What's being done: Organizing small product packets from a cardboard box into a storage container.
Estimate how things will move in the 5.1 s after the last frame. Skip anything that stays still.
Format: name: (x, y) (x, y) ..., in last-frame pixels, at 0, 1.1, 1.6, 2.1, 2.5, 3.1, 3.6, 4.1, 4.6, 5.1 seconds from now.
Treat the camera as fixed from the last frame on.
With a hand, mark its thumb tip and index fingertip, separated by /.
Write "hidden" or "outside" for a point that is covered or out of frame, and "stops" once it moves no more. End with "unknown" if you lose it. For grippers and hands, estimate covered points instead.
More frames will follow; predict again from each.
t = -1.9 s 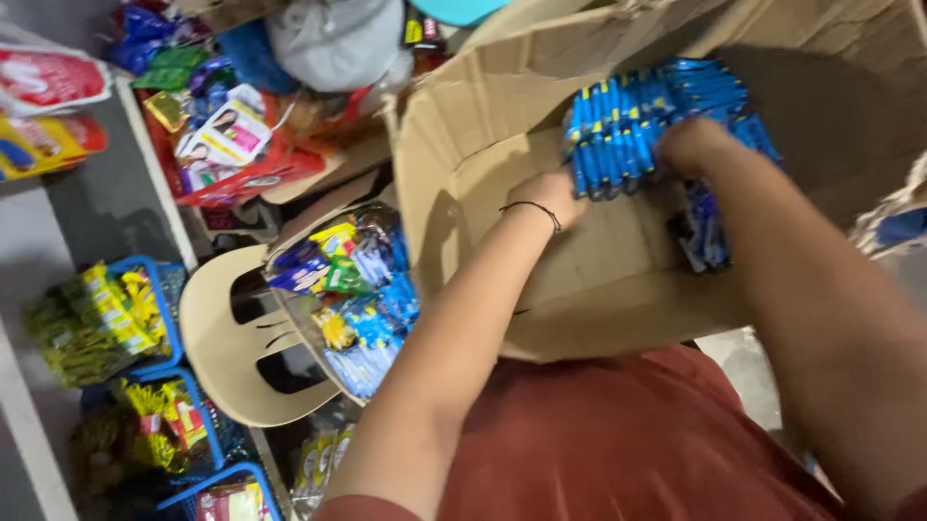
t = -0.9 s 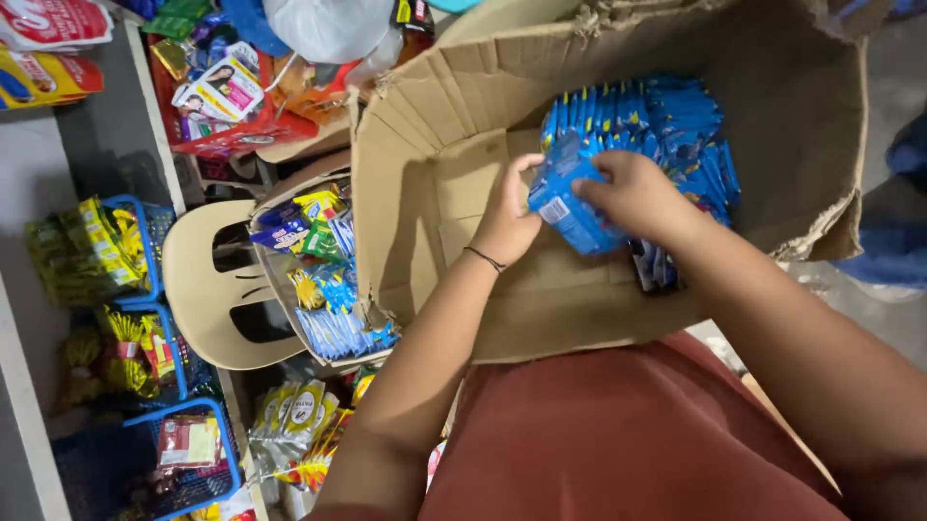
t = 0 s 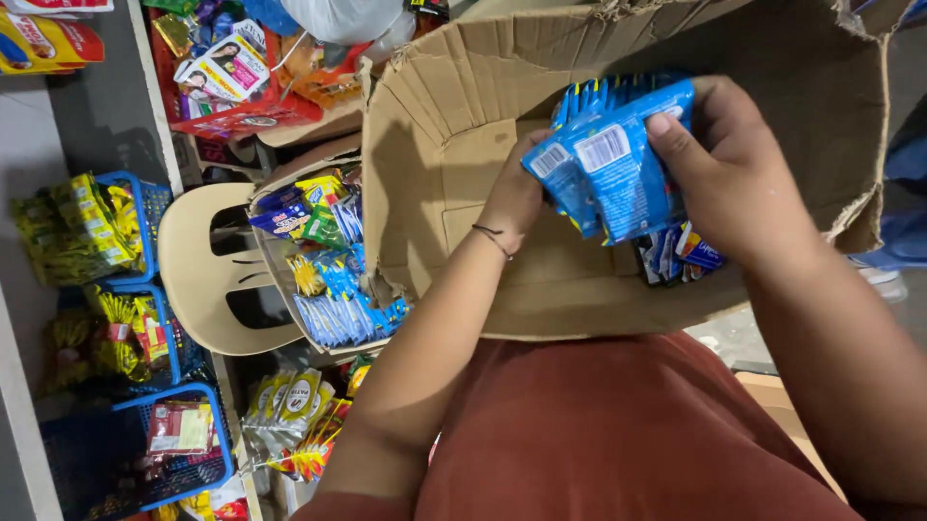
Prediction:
strip of blue milk sachets: (616, 162) (695, 125) (647, 182) (731, 187) (663, 189) (708, 165) (660, 166) (696, 152) (669, 163) (431, 233)
left hand: (555, 154)/(564, 135) (594, 196)/(591, 162) (608, 217)/(599, 151) (600, 220)/(605, 188) (603, 201)/(592, 136) (569, 249)/(572, 180) (589, 195)/(568, 145) (591, 276)/(584, 152) (503, 184)/(549, 159) (391, 264)/(390, 224)
right hand: (656, 121)/(659, 111) (739, 160)/(718, 57) (673, 202)/(680, 136) (743, 197)/(734, 131) (683, 212)/(674, 142) (773, 184)/(726, 195) (761, 172)/(679, 147) (820, 132)/(718, 77) (719, 194)/(667, 121) (450, 205)/(436, 150)

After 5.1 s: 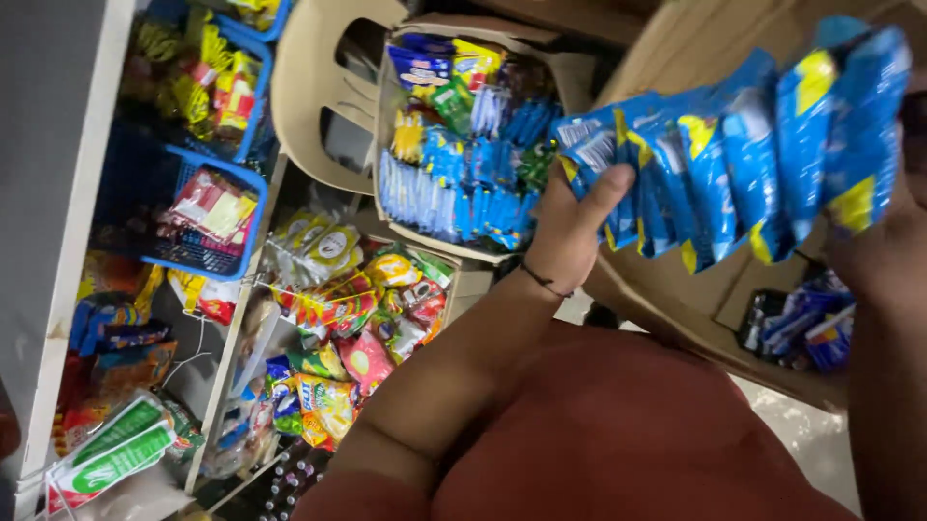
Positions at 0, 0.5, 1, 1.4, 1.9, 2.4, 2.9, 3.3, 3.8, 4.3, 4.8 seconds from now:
strip of blue milk sachets: (731, 166) (424, 77) (434, 92) (436, 88) (440, 90) (438, 99) (426, 94) (428, 95) (415, 75) stops
strip of blue milk sachets: (787, 144) (787, 144) (787, 144) (787, 144) (787, 144) (787, 144) (787, 144) (787, 144) (787, 144) (820, 128) (834, 111)
left hand: (623, 171)/(627, 131) (326, 73)/(335, 62) (386, 51)/(366, 32) (394, 63)/(374, 49) (404, 84)/(380, 57) (400, 93)/(380, 65) (403, 86)/(376, 47) (423, 89)/(399, 47) (418, 100)/(408, 61) (782, 97)/(796, 90) (735, 104)/(711, 130)
right hand: (833, 148)/(843, 80) (436, 20)/(421, 13) (430, 72)/(469, 75) (407, 80)/(460, 64) (415, 83)/(463, 60) (414, 100)/(461, 65) (418, 101)/(449, 74) (432, 115)/(444, 70) (432, 129)/(424, 104) (720, 148)/(739, 134) (745, 119)/(758, 102)

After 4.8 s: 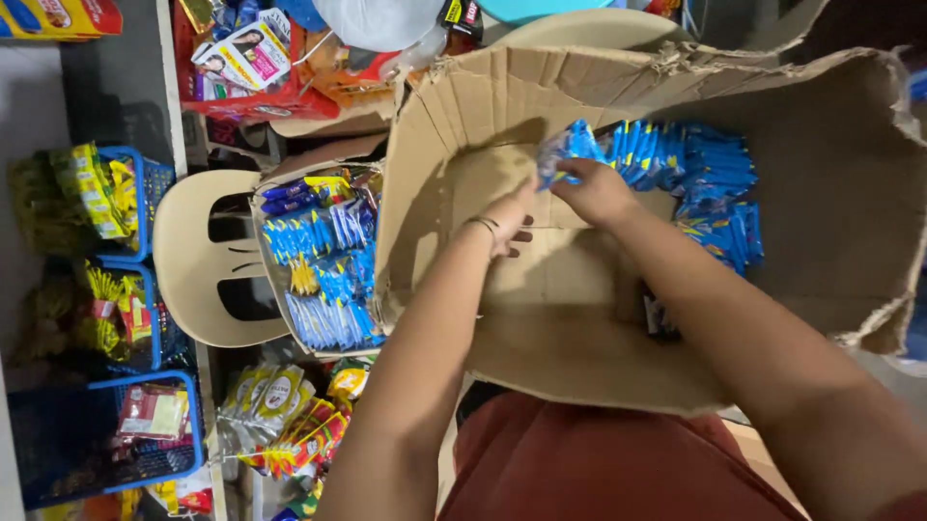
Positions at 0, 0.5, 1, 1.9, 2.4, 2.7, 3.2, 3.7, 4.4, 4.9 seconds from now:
strip of blue milk sachets: (616, 152) (636, 207) (652, 245) (581, 263) (615, 259) (687, 242) (615, 269) (682, 242) (602, 279) (683, 253)
left hand: (536, 184)/(536, 202) (616, 214)/(623, 196) (607, 272)/(606, 203) (597, 265)/(577, 205) (484, 225)/(538, 189) (571, 252)/(575, 245) (576, 259)/(579, 226) (591, 286)/(587, 233) (562, 252)/(569, 208) (563, 253)/(568, 236)
right hand: (554, 187)/(559, 166) (678, 219)/(664, 211) (667, 256)/(680, 244) (599, 265)/(637, 231) (626, 265)/(640, 202) (744, 290)/(689, 229) (629, 274)/(638, 220) (745, 272)/(698, 222) (630, 287)/(606, 239) (786, 284)/(693, 234)

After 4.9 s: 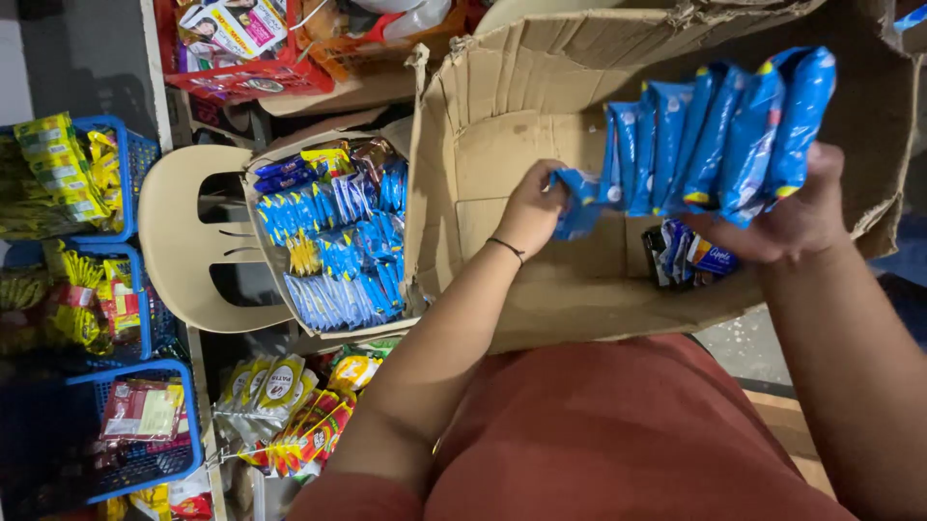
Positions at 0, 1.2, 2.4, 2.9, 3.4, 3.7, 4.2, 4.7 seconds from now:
strip of blue milk sachets: (702, 145) (622, 122) (457, 175) (466, 159) (416, 111) (288, 124) (336, 165) (350, 155)
left hand: (569, 192)/(573, 176) (586, 172)/(526, 136) (428, 221)/(376, 186) (439, 210)/(375, 178) (358, 183)/(285, 157) (202, 150)/(187, 141) (291, 175)/(282, 171) (302, 159)/(296, 163)
right hand: (808, 149)/(713, 122) (705, 103)/(683, 93) (478, 162)/(467, 129) (479, 156)/(487, 117) (464, 139)/(476, 75) (278, 116)/(312, 43) (325, 168)/(368, 144) (350, 159)/(381, 144)

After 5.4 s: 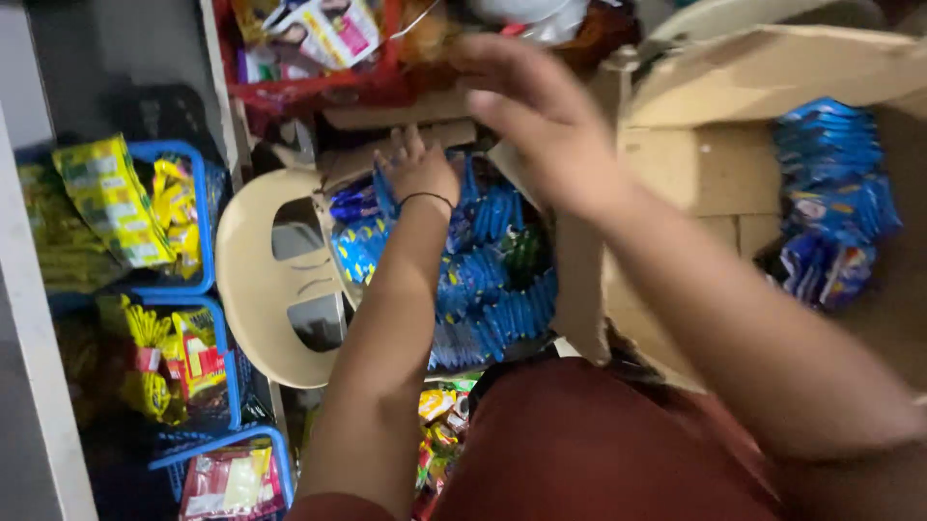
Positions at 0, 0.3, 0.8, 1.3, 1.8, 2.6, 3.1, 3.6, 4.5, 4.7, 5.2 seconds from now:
strip of blue milk sachets: (829, 148) (829, 148) (839, 106) (876, 99) outside outside outside outside outside outside outside
left hand: (462, 162)/(438, 127) (804, 99)/(815, 52) (900, 149)/(884, 146) (864, 167)/(850, 154) (901, 182)/(879, 130) outside outside outside/(913, 126) (854, 142)/(867, 134) outside (922, 220)/(908, 172)
right hand: (480, 104)/(469, 50) outside (835, 150)/(837, 144) (858, 138)/(842, 122) outside outside outside outside outside outside outside

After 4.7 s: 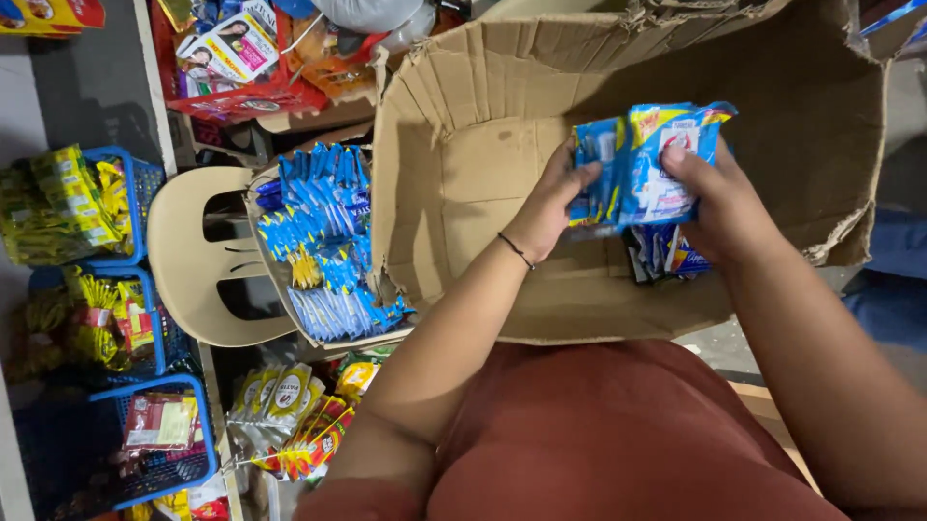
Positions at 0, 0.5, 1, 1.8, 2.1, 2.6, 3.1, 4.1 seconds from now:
strip of blue milk sachets: (647, 166) (711, 128) (606, 166) (253, 222) (274, 211) (330, 215) (339, 205) (323, 196)
left hand: (588, 166)/(604, 144) (605, 214)/(602, 173) (606, 193)/(527, 127) (238, 247)/(208, 186) (247, 220)/(290, 204) (301, 226)/(263, 224) (314, 211)/(310, 204) (273, 194)/(224, 177)
right hand: (677, 147)/(672, 121) (822, 92)/(744, 97) (621, 149)/(599, 122) (211, 231)/(229, 140) (229, 214)/(280, 162) (348, 193)/(380, 184) (349, 213)/(373, 193) (208, 237)/(207, 198)

